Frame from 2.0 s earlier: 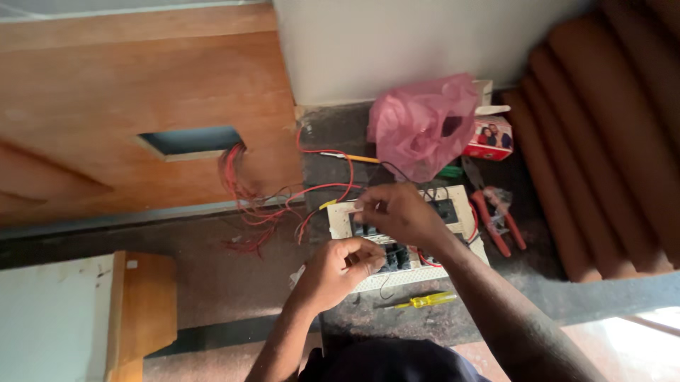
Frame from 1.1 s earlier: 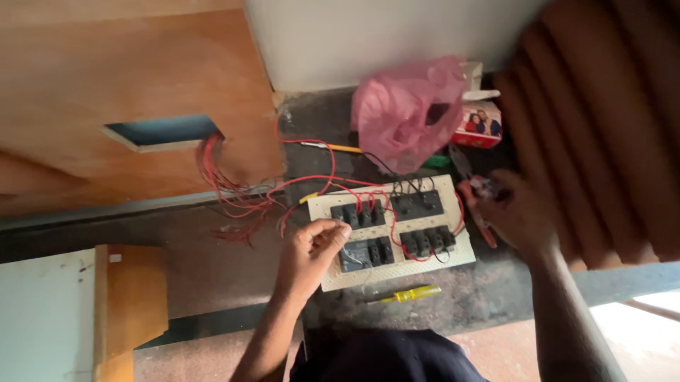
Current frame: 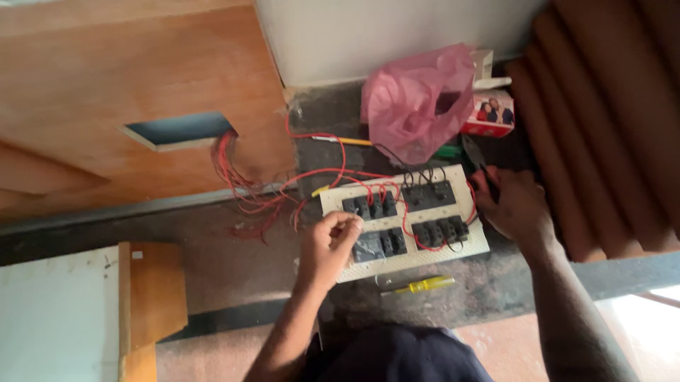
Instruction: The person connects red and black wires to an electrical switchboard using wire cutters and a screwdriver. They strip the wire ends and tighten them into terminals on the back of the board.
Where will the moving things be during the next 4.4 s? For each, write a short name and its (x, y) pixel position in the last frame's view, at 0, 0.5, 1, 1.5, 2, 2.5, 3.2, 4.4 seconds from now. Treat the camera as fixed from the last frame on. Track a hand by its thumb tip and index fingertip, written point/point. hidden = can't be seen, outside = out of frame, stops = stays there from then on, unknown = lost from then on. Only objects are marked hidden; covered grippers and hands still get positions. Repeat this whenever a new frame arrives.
red-handled pliers: (483, 178) (492, 200) (431, 210) (434, 211) (434, 243) (433, 266) (441, 253) (430, 247)
short black wire: (361, 236) (344, 218) (366, 226) (379, 226) (392, 227) (400, 228) (401, 226) (397, 218)
left hand: (358, 225)/(358, 224) (340, 213)/(343, 213) (348, 222)/(348, 222) (393, 285)/(395, 273) (382, 229)/(393, 229) (396, 235)/(400, 236) (399, 233)/(403, 233) (395, 223)/(397, 229)
right hand: (481, 192)/(494, 181) (510, 215)/(479, 203) (444, 229)/(428, 221) (441, 234)/(425, 224) (435, 270)/(426, 277) (432, 287)/(417, 270) (431, 274)/(423, 271) (425, 273)/(430, 268)

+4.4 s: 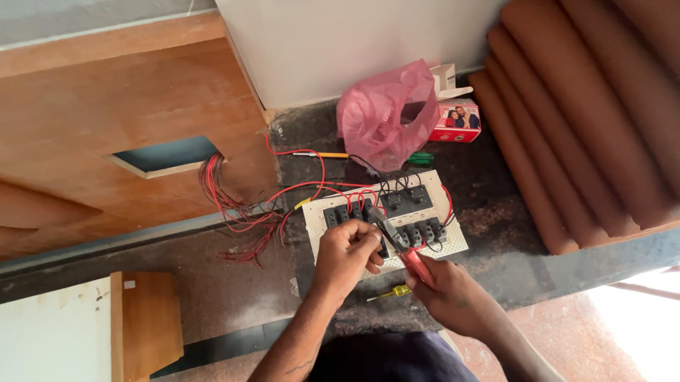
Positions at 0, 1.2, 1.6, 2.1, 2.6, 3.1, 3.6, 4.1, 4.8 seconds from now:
red-handled pliers: (407, 255) (413, 250) (466, 202) (470, 216) stops
short black wire: (379, 229) (385, 235) (389, 241) (381, 229) (380, 230) (378, 231) (380, 233) (381, 234) (389, 234)
left hand: (377, 234)/(380, 239) (398, 230)/(364, 247) (395, 246)/(376, 252) (370, 228)/(384, 235) (370, 226)/(383, 235) (372, 232)/(379, 242) (374, 236)/(381, 237) (374, 237)/(378, 243) (380, 241)/(386, 238)
right hand: (409, 281)/(414, 276) (407, 256)/(397, 271) (455, 217)/(473, 206) (423, 269)/(427, 253) (406, 239)/(398, 242) (386, 238)/(374, 225) (384, 246)/(378, 222) (393, 237)/(389, 229) (405, 232)/(402, 233)

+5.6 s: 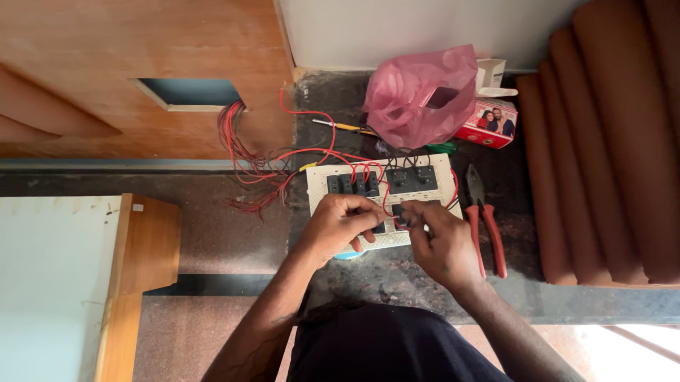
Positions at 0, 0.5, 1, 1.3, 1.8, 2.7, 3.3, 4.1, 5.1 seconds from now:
right hand: (413, 221)/(403, 211) (393, 224)/(392, 226) (402, 230)/(393, 215) (395, 217)/(393, 232) (390, 227)/(394, 212) (393, 225)/(390, 218) (415, 214)/(392, 216) (401, 227)/(401, 224) (395, 215)/(397, 224)

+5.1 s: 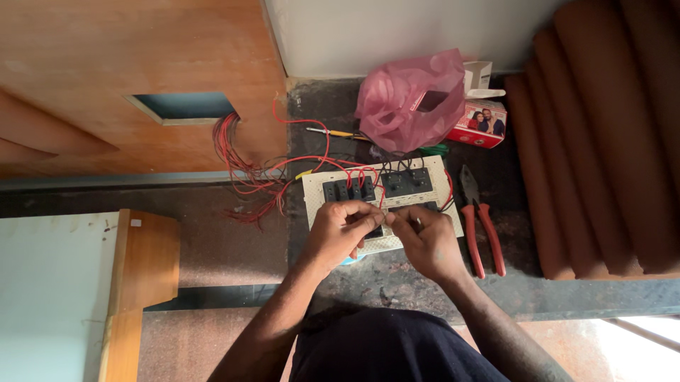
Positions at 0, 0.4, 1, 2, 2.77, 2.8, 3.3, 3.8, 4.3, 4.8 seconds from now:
yellow tester screwdriver: hidden hidden hidden (415, 265) hidden hidden hidden hidden (429, 219) (415, 230)
short black wire: (385, 216) (386, 216) (385, 218) (382, 220) (382, 220) (382, 220) (384, 219) (385, 217) (380, 222) (365, 221)
left hand: (380, 219)/(383, 218) (376, 217)/(379, 217) (380, 225)/(385, 223) (375, 221)/(379, 222) (377, 221)/(380, 224) (377, 222)/(379, 224) (376, 220)/(379, 223) (377, 220)/(380, 222) (379, 224)/(368, 221) (370, 234)/(373, 213)
right hand: (391, 219)/(394, 227) (400, 217)/(396, 212) (392, 218)/(391, 216) (390, 224)/(385, 222) (388, 228)/(385, 219) (388, 228)/(386, 219) (390, 235)/(392, 214) (391, 222)/(394, 215) (430, 192)/(434, 159) (411, 241)/(416, 224)

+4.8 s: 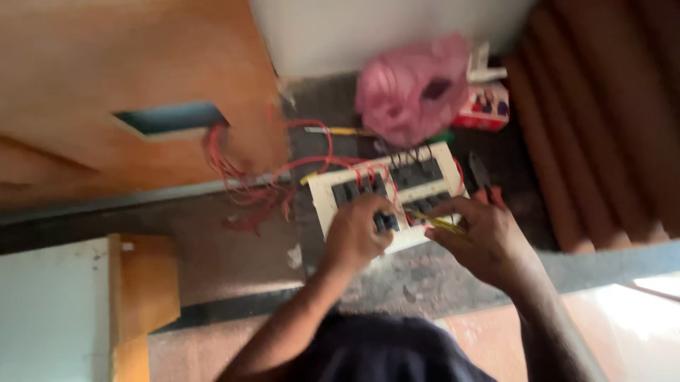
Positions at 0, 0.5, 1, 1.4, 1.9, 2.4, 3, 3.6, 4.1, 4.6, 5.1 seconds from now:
yellow tester screwdriver: (438, 223) (426, 212) (403, 210) hidden hidden hidden (385, 221) (385, 224) (391, 223) stops
left hand: (390, 230)/(392, 208) (376, 209)/(387, 215) (373, 205)/(384, 207) (373, 201)/(385, 210) (374, 195)/(384, 210) (374, 194)/(383, 211) (376, 199)/(384, 207) stops
right hand: (434, 234)/(437, 217) (415, 215)/(421, 204) (392, 219)/(400, 203) (391, 228)/(399, 216) (384, 205)/(381, 218) (394, 206)/(402, 228) (399, 233)/(384, 220) (390, 236)/(385, 218) (390, 231)/(393, 221) (390, 219)/(404, 221) (393, 217)/(403, 215)

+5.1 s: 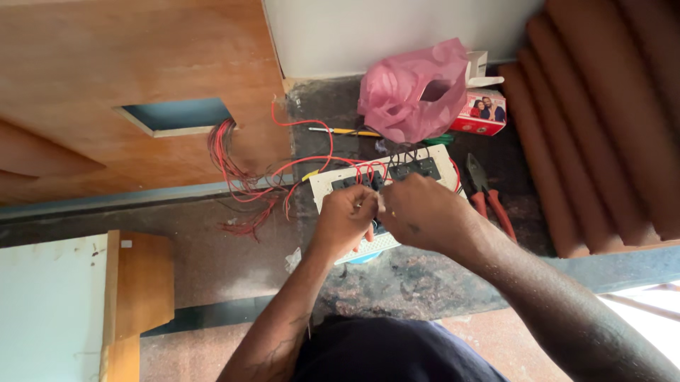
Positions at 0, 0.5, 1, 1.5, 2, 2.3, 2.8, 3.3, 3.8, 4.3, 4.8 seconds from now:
yellow tester screwdriver: (390, 216) (388, 219) (392, 212) (395, 215) (395, 215) (446, 173) (396, 219) (423, 225) (435, 224) (434, 229) (433, 238)
short black wire: hidden hidden hidden hidden hidden (379, 208) (383, 212) (386, 212) (387, 215) (395, 222) (387, 230)
left hand: (377, 197)/(382, 208) (375, 197)/(380, 209) (376, 195)/(380, 209) (377, 196)/(382, 211) (378, 197)/(384, 208) (382, 215)/(383, 197) (385, 222)/(387, 217) (381, 219)/(386, 202) (386, 219)/(384, 215) (390, 214)/(385, 217) (370, 220)/(378, 208)
right hand: (390, 213)/(399, 211) (390, 226)/(386, 218) (391, 222)/(390, 214) (392, 222)/(396, 217) (389, 224)/(398, 214) (440, 186)/(448, 172) (398, 219)/(387, 201) (395, 218)/(394, 208) (405, 216)/(405, 208) (399, 229)/(398, 223) (400, 235)/(399, 230)

